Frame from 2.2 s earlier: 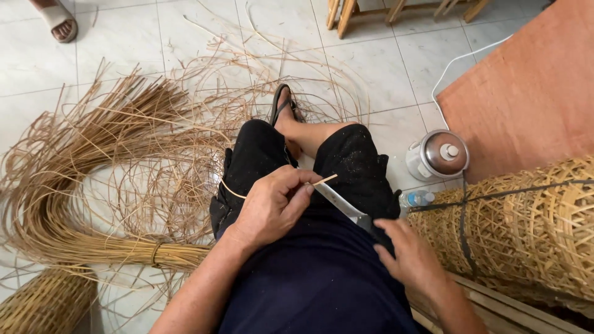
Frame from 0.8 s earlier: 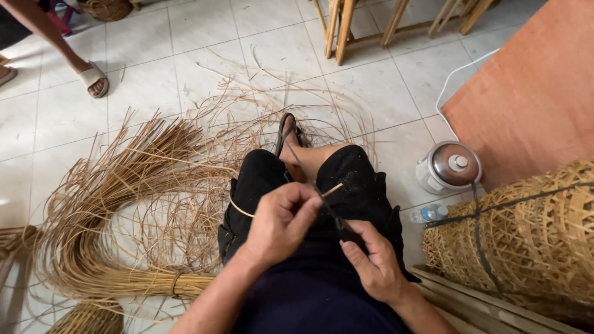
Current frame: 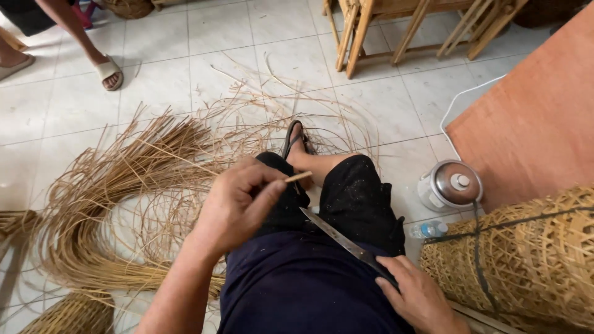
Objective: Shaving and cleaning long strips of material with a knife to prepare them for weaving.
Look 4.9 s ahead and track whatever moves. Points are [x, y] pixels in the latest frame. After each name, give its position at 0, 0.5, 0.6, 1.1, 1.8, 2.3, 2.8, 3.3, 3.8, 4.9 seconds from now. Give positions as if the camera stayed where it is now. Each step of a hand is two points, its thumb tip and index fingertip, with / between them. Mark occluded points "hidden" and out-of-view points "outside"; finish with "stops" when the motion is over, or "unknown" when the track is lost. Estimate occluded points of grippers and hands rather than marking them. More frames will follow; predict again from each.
knife with black handle: [355, 250] [374, 274] stops
long thin rattan strip: [290, 179] [349, 228] [348, 233] [354, 249] [350, 233] [354, 243] [341, 238] [361, 236] [351, 213] [329, 216]
left hand: [282, 186]/[281, 188] [334, 234]/[329, 231] [334, 240]/[328, 238] [349, 252]/[351, 245] [343, 239]/[350, 236] [345, 250]/[353, 250] [335, 240]/[336, 238] [354, 242]/[358, 233] [340, 211]/[340, 203] [311, 206]/[322, 215]
right hand: [381, 283]/[379, 260] [367, 227]/[353, 233] [369, 237]/[355, 238] [369, 251]/[358, 262] [359, 220]/[350, 204] [362, 235]/[338, 222] [405, 239]/[404, 222] [372, 240]/[363, 251] [374, 223]/[358, 231] [348, 221]/[335, 231]

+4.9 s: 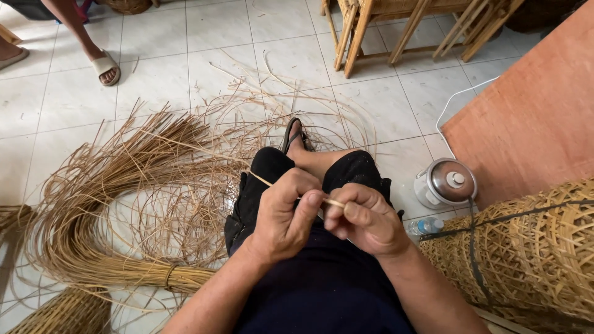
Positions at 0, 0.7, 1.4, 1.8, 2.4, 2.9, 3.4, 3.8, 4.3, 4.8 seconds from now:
knife with black handle: [375, 249] [375, 249] [375, 249] [375, 249] [375, 249] [358, 239] [398, 229] [345, 195] [355, 197] [345, 228]
long thin rattan strip: [329, 201] [327, 193] [349, 175] [360, 194] [348, 198] [323, 173] [324, 162] [328, 170] [340, 192] [278, 157]
left hand: [313, 189]/[323, 199] [326, 157]/[312, 166] [333, 167]/[333, 164] [344, 189]/[356, 190] [337, 201]/[333, 209] [317, 182]/[314, 185] [317, 169]/[318, 172] [323, 176]/[321, 183] [329, 200]/[331, 204] [270, 166]/[273, 167]
right hand: [347, 207]/[335, 217] [351, 196]/[334, 188] [396, 191]/[368, 191] [393, 210]/[368, 209] [352, 243]/[354, 217] [377, 267]/[369, 240] [399, 239]/[387, 205] [359, 232]/[345, 209] [353, 229]/[338, 200] [364, 256]/[360, 235]

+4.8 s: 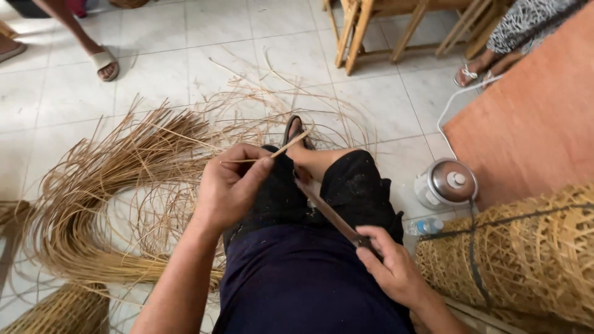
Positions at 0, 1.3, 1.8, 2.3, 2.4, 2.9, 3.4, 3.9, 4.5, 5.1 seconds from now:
knife with black handle: [343, 227] [360, 245] stops
long thin rattan strip: [276, 155] [335, 216] [336, 223] [324, 220] [297, 214] [330, 217] [335, 203] [320, 213] [324, 209] [339, 193]
left hand: [268, 164]/[271, 165] [330, 221]/[335, 221] [332, 229]/[334, 230] [312, 234]/[313, 235] [287, 226]/[290, 227] [329, 223]/[326, 208] [327, 204]/[331, 196] [333, 221]/[321, 215] [312, 199]/[313, 213] [357, 203]/[328, 188]
right hand: [363, 254]/[359, 232] [334, 223]/[332, 197] [339, 217]/[329, 210] [373, 191]/[363, 202] [409, 167]/[400, 184] [338, 217]/[335, 241] [352, 209]/[336, 219] [335, 218]/[321, 235] [346, 213]/[333, 223] [364, 198]/[344, 202]

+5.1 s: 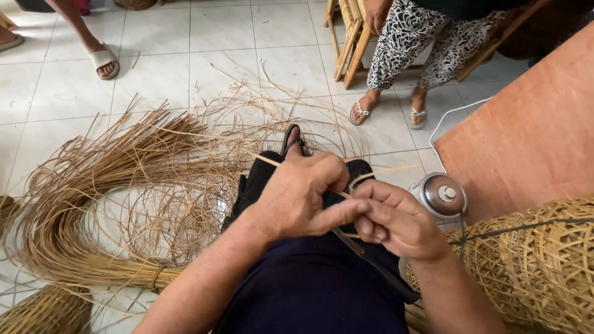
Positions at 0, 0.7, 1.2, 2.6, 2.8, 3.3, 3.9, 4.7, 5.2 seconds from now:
long thin rattan strip: [346, 196] [332, 181] [322, 183] [352, 192] [336, 187] [342, 195] [349, 190] [348, 198] [331, 196]
left hand: [366, 205]/[338, 190] [345, 193]/[331, 195] [340, 184]/[322, 185] [348, 180]/[348, 185] [330, 164]/[333, 173] [331, 194]/[320, 190] [349, 187]/[340, 188] [337, 187]/[329, 190] [303, 180]/[307, 188]
right hand: [369, 204]/[349, 206] [352, 205]/[335, 199] [359, 203]/[341, 195] [365, 199]/[343, 194] [363, 204]/[341, 201] [367, 206]/[347, 206] [355, 198]/[339, 202] [368, 207]/[355, 209] [390, 204]/[377, 209]

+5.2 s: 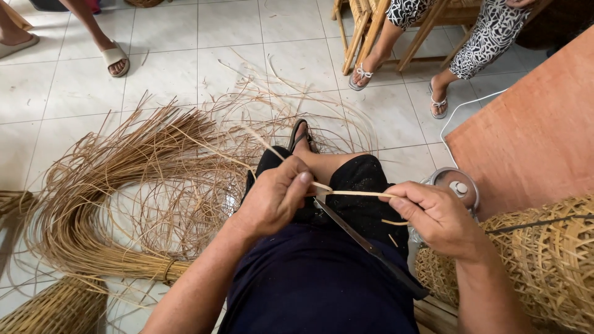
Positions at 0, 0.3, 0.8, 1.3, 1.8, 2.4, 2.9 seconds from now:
long thin rattan strip: [334, 192] [338, 194] [355, 182] [350, 183] [324, 182] [353, 191] [330, 184]
left hand: [305, 176]/[310, 185] [310, 174]/[305, 173] [379, 187]/[360, 176] [340, 169]/[349, 183] [283, 140]/[302, 159] [344, 186]/[326, 183] [311, 173]/[302, 189]
right hand: [394, 200]/[381, 205] [390, 209]/[386, 183] [378, 190]/[357, 190] [371, 194]/[350, 186] [366, 203]/[345, 200] [377, 203]/[358, 197] [407, 202]/[394, 203]

